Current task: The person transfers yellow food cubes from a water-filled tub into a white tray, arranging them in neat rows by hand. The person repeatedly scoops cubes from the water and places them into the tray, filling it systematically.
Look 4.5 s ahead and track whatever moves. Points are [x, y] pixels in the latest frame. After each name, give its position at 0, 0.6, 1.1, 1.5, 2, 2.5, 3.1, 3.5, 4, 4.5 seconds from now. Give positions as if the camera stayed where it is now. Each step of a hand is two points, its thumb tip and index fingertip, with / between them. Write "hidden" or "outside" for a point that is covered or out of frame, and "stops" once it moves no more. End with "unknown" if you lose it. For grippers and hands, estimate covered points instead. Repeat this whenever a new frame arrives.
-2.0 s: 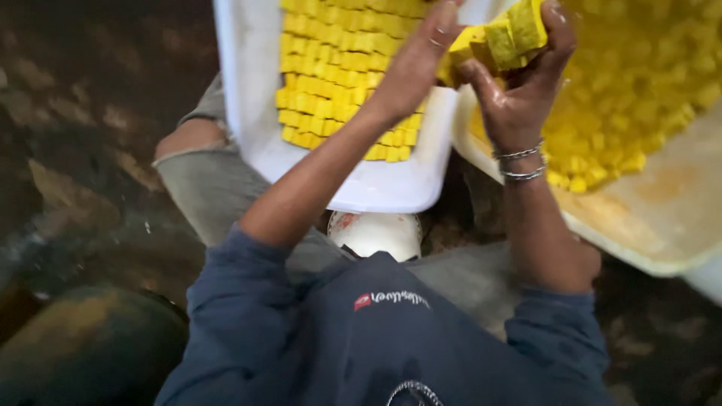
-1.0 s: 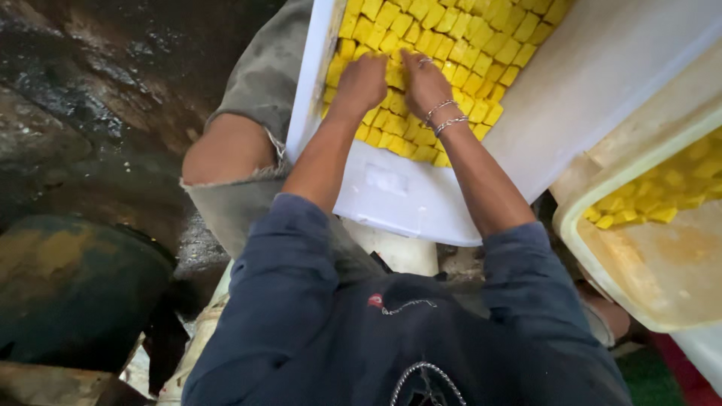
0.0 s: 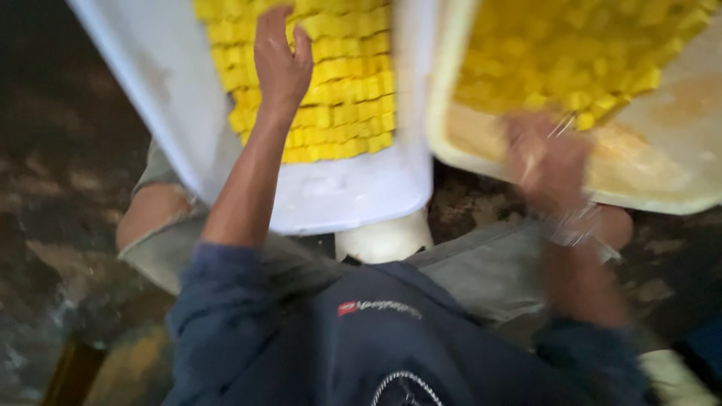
stack of yellow food cubes: hidden hidden [548, 51] [547, 104] [418, 188] [250, 133] hidden hidden hidden hidden
left hand: [303, 28]/[289, 4] [439, 93]/[445, 65] [466, 78]/[461, 58] [539, 88]/[524, 105] [385, 181]/[403, 152] [230, 124]/[212, 109] [140, 100]/[107, 89] [131, 98]/[94, 90] [499, 73]/[507, 51] outside
right hand: [512, 132]/[507, 123] [463, 69]/[465, 60] [543, 58]/[544, 45] [544, 125]/[591, 103] [419, 218]/[441, 191] [258, 161]/[246, 123] [226, 143]/[217, 124] [206, 135]/[183, 101] [541, 66]/[548, 49] outside

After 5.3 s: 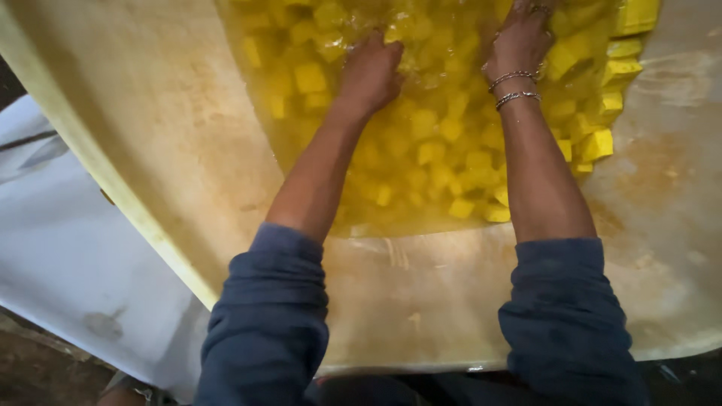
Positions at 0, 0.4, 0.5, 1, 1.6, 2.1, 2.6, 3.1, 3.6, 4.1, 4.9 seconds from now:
stack of yellow food cubes: [393, 39] [397, 70] [394, 70] [358, 42] [417, 40] [409, 308] [262, 355] [250, 293] [252, 283] [295, 254] [306, 250]
left hand: [399, 76]/[401, 49] [401, 89]/[392, 41] [399, 85]/[389, 39] [371, 46]/[352, 32] [412, 51]/[394, 30] [378, 272]/[411, 253] [240, 347]/[275, 324] [256, 289]/[274, 284] [250, 275]/[274, 266] [265, 255]/[270, 243] [306, 265]/[297, 245]
right hand: [500, 33]/[523, 5] [447, 7]/outside [448, 9]/outside [463, 39]/[469, 35] [443, 35]/[462, 13] [399, 365]/[401, 373] [275, 386]/[229, 383] [236, 314]/[213, 286] [245, 309]/[213, 289] [320, 250]/[306, 243] [321, 265]/[310, 244]

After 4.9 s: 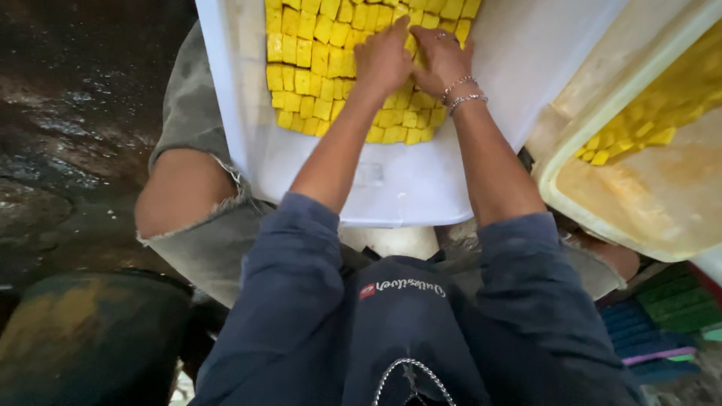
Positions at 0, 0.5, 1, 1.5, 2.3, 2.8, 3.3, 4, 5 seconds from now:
stack of yellow food cubes: [408, 39] [399, 51] [411, 46] hidden hidden hidden hidden hidden hidden
stack of yellow food cubes: hidden hidden hidden hidden hidden [534, 63] [497, 75] [597, 126] [342, 68]
left hand: [404, 58]/[402, 25] [383, 56]/[394, 32] [393, 63]/[401, 46] [452, 13]/outside [477, 79]/[474, 70] [524, 78]/[543, 39] [491, 85]/[495, 53] [585, 140]/[604, 109] [338, 69]/[328, 57]
right hand: [414, 68]/[417, 34] [408, 63]/[412, 47] [430, 224]/[419, 200] [581, 146]/[575, 133] [608, 64]/[629, 52] [590, 71]/[611, 55] outside outside [365, 67]/[352, 47]

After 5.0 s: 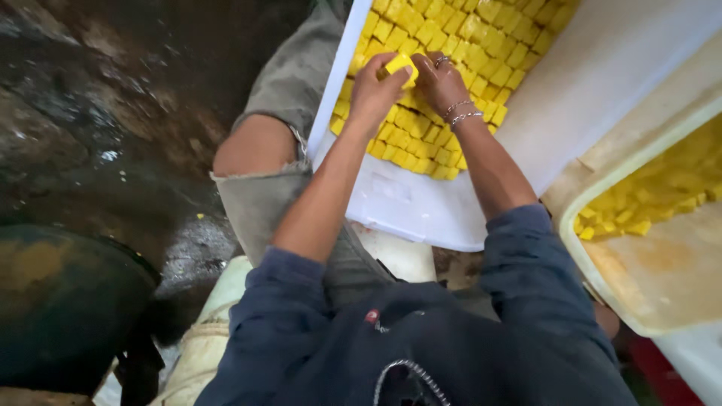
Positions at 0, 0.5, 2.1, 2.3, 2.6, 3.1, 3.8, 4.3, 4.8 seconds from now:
stack of yellow food cubes: [402, 71] [400, 49] [430, 40] [415, 44] hidden hidden hidden hidden hidden
stack of yellow food cubes: hidden hidden hidden hidden hidden hidden hidden [644, 114] [643, 215]
left hand: [407, 67]/[397, 55] [399, 50]/[394, 40] [401, 33]/[419, 38] [395, 26]/[399, 35] [405, 32]/[399, 38] [408, 22]/[388, 50] [618, 96]/[642, 86] [581, 86]/[591, 80] [638, 191]/[631, 180]
right hand: [416, 80]/[413, 57] [412, 90]/[408, 64] [420, 50]/[446, 29] [411, 49]/[435, 23] [398, 83]/[395, 67] [403, 95]/[396, 68] [657, 153]/[662, 144] [641, 120]/[653, 111] [648, 228]/[689, 222]

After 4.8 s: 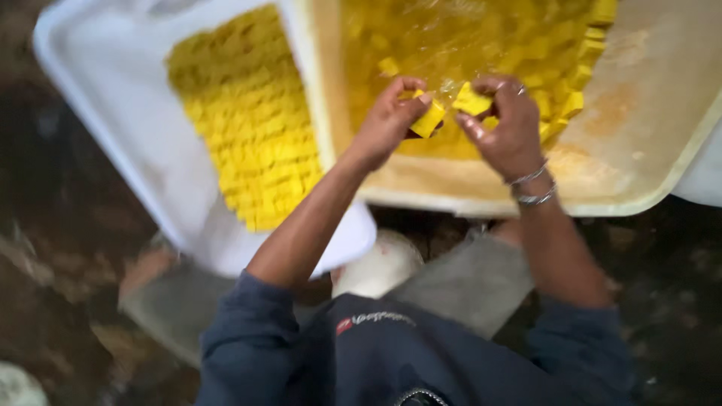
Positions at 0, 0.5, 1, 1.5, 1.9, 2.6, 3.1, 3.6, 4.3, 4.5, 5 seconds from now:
stack of yellow food cubes: [449, 109] [333, 186] [285, 163] [315, 164] [285, 179] [291, 195] [300, 189] [297, 189] hidden hidden hidden
left hand: [424, 98]/[427, 91] [322, 162]/[334, 158] [291, 159]/[289, 157] [285, 157]/[300, 157] [274, 164]/[302, 162] [272, 177]/[306, 174] [277, 173]/[316, 174] [277, 173]/[314, 170] [195, 170]/[191, 174] [202, 162]/[200, 167] [192, 161]/[185, 166]
right hand: [455, 116]/[473, 85] [319, 183]/[317, 170] [378, 150]/[377, 142] [330, 161]/[336, 147] [284, 199]/[270, 186] [289, 215]/[270, 197] [291, 200]/[290, 180] [292, 206]/[281, 187] [261, 166]/[260, 159] [263, 163]/[265, 158] [242, 163]/[232, 132]

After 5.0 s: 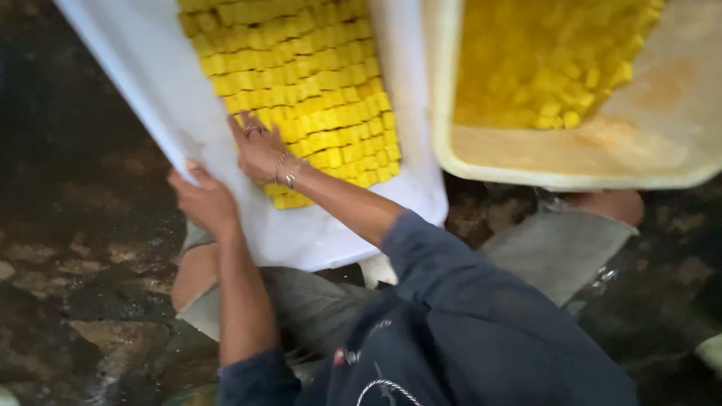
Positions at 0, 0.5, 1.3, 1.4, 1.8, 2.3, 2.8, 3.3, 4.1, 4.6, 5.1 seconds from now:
stack of yellow food cubes: hidden hidden hidden hidden [412, 32] [423, 16] outside outside [466, 42] outside [399, 7]
left hand: [193, 163]/[182, 169] [473, 57]/[473, 30] [409, 53]/[402, 43] [411, 56]/[403, 48] [415, 18]/[406, 14] outside [389, 3]/outside [450, 0]/outside [476, 43]/[460, 35] [489, 17]/outside [361, 20]/[387, 5]
right hand: [247, 159]/[232, 121] [529, 50]/[531, 41] [586, 1]/outside [585, 2]/outside [556, 40]/[566, 34] outside outside outside outside outside [411, 52]/[450, 1]

